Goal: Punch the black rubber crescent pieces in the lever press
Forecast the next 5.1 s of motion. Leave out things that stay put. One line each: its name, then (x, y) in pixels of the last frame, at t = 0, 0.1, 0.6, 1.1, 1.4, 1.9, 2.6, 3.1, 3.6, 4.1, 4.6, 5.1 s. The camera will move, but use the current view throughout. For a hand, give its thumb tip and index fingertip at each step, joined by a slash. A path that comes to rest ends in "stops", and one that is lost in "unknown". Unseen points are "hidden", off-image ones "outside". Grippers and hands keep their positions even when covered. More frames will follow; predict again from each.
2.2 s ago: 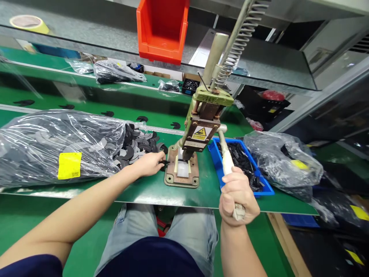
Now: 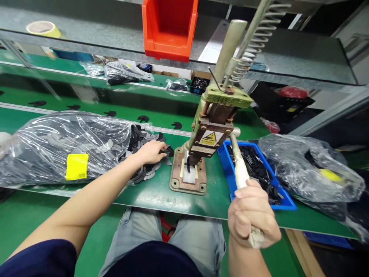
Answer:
tape-wrapped press lever: (242, 174) (242, 173) (242, 173) (241, 175) (241, 174) (240, 172) (321, 128) (321, 145) stops
black rubber crescent piece: (189, 163) (189, 163) (189, 163) (189, 163) (189, 163) (189, 163) (188, 165) (186, 192) (183, 193) (187, 197) (188, 198) (186, 201)
black rubber crescent piece: (168, 152) (168, 154) (169, 159) (179, 161) (181, 161) (182, 162) (180, 165) (176, 189) (176, 190) (179, 195) (182, 201) (182, 201)
small black plastic pin: hidden hidden hidden hidden hidden hidden (190, 164) (189, 192) (190, 195) (193, 200) stops
left hand: (166, 155)/(166, 152) (167, 160)/(166, 149) (167, 163)/(171, 157) (183, 161)/(177, 164) (186, 161)/(181, 162) (186, 161)/(180, 163) (187, 161)/(180, 165) (184, 187)/(174, 190) (180, 184)/(173, 184) (181, 189)/(179, 191) (186, 195)/(179, 201) (190, 196)/(185, 196)
right hand: (240, 210)/(238, 218) (239, 210)/(238, 218) (238, 211)/(238, 218) (238, 211)/(238, 219) (238, 211)/(238, 218) (240, 211)/(239, 219) (313, 163)/(368, 124) (181, 190)/(182, 190) (186, 198)/(185, 193) (191, 203)/(186, 195) (189, 206)/(186, 202) (196, 205)/(192, 201)

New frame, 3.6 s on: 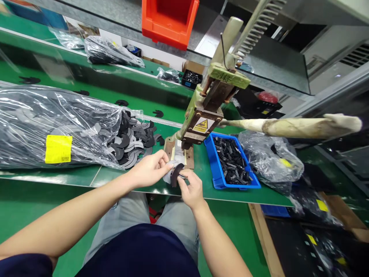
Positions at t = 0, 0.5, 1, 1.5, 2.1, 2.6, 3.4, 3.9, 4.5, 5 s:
tape-wrapped press lever: (288, 128) (288, 128) (288, 128) (288, 128) (288, 128) (288, 128) (288, 128) (288, 128) (288, 128) (257, 151)
black rubber crescent piece: (169, 172) (173, 176) (175, 181) (175, 181) hidden hidden hidden hidden hidden hidden
small black plastic pin: hidden hidden hidden hidden hidden hidden (232, 158) (182, 178) (175, 161) (180, 152)
left hand: (174, 166)/(167, 167) (175, 170)/(173, 172) (179, 175)/(172, 181) (183, 176)/(178, 177) (166, 174)/(162, 179) (167, 175)/(163, 180) (166, 176)/(162, 180) (176, 184)/(178, 174) (172, 163)/(174, 162) (174, 153)/(179, 153)
right hand: (178, 179)/(177, 175) (182, 182)/(179, 176) (181, 185)/(178, 182) (187, 184)/(183, 181) (226, 119)/(228, 120) unknown

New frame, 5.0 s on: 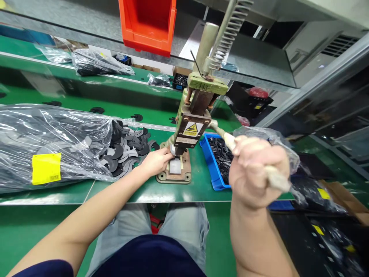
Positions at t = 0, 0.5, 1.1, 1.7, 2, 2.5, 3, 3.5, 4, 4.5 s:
tape-wrapped press lever: (242, 152) (219, 156) stops
black rubber crescent piece: hidden hidden (154, 142) (166, 150) (169, 154) (172, 153) (171, 154) (174, 157) stops
black rubber crescent piece: hidden hidden hidden hidden hidden hidden hidden hidden (153, 154) (148, 175)
left hand: (168, 159)/(174, 158) (155, 144)/(156, 141) (156, 144)/(155, 140) (169, 153)/(164, 155) (174, 153)/(167, 156) (177, 154)/(171, 155) (178, 157)/(174, 156) (152, 162)/(147, 155) (150, 160)/(149, 154) (150, 179)/(145, 180)
right hand: (248, 162)/(246, 168) (216, 184)/(217, 192) stops

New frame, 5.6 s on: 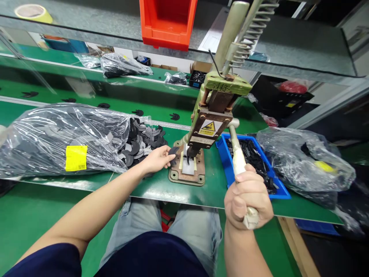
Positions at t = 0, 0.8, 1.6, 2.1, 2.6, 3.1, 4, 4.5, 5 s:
tape-wrapped press lever: (239, 162) (239, 162) (286, 163) (325, 128) stops
small black plastic pin: hidden hidden hidden (190, 176) (196, 185) (193, 184) (218, 176) hidden hidden
black rubber crescent piece: (188, 158) (188, 158) (188, 157) (187, 175) (191, 184) (187, 179) (212, 176) hidden hidden
black rubber crescent piece: (173, 155) (181, 155) (181, 156) (177, 172) (181, 181) (181, 175) (206, 176) hidden hidden
left hand: (176, 156)/(172, 156) (186, 155)/(179, 156) (188, 155)/(178, 156) (184, 172)/(172, 174) (191, 179)/(180, 182) (185, 176)/(180, 170) (184, 182)/(180, 184) (180, 193)/(178, 196) (180, 193)/(177, 196)
right hand: (237, 195)/(236, 203) (237, 194)/(238, 204) (284, 177)/(301, 162) (186, 180)/(189, 174) (188, 183)/(187, 183) (190, 185)/(187, 182) (218, 177)/(215, 175) (239, 112)/(243, 111) (243, 155)/(246, 152)

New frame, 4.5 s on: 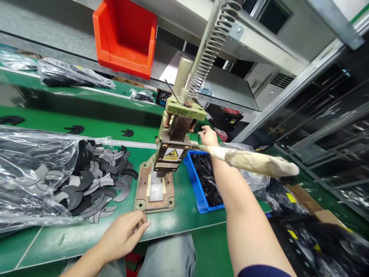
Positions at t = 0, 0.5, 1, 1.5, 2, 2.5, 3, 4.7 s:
tape-wrapped press lever: (245, 159) (245, 159) (245, 159) (245, 159) (245, 159) (245, 159) (245, 159) (198, 181)
small black plastic pin: hidden hidden (207, 178) (212, 184) (159, 217) (159, 221) (152, 203) hidden
left hand: (147, 224)/(144, 229) (147, 224)/(143, 229) (148, 228)/(143, 232) (150, 225)/(147, 228) (159, 226)/(162, 215) (155, 228)/(155, 223) (146, 208)/(149, 206) (119, 158)/(114, 159)
right hand: (197, 131)/(200, 129) (204, 168)/(206, 164) (204, 179)/(207, 176) (213, 183)/(210, 179) (171, 218)/(167, 216) (168, 217)/(164, 217) (179, 203)/(177, 198) (193, 213)/(197, 220)

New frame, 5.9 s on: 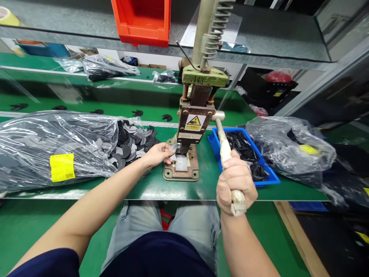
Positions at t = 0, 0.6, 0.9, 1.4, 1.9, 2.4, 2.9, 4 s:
tape-wrapped press lever: (226, 152) (227, 150) (226, 151) (225, 150) (224, 150) (223, 150) (223, 150) (283, 107)
black rubber crescent piece: hidden hidden hidden (156, 160) (157, 154) (168, 154) (173, 151) (173, 154)
left hand: (178, 151)/(171, 151) (182, 152)/(177, 152) (180, 150)/(179, 151) (157, 166)/(150, 161) (154, 157)/(156, 156) (171, 150)/(166, 155) (177, 151)/(172, 151) (178, 151)/(172, 154)
right hand: (220, 181)/(224, 188) (221, 181)/(224, 189) (219, 181)/(224, 188) (219, 178)/(224, 187) (219, 179)/(224, 187) (220, 178)/(225, 187) (220, 179)/(225, 187) (273, 130)/(305, 83)

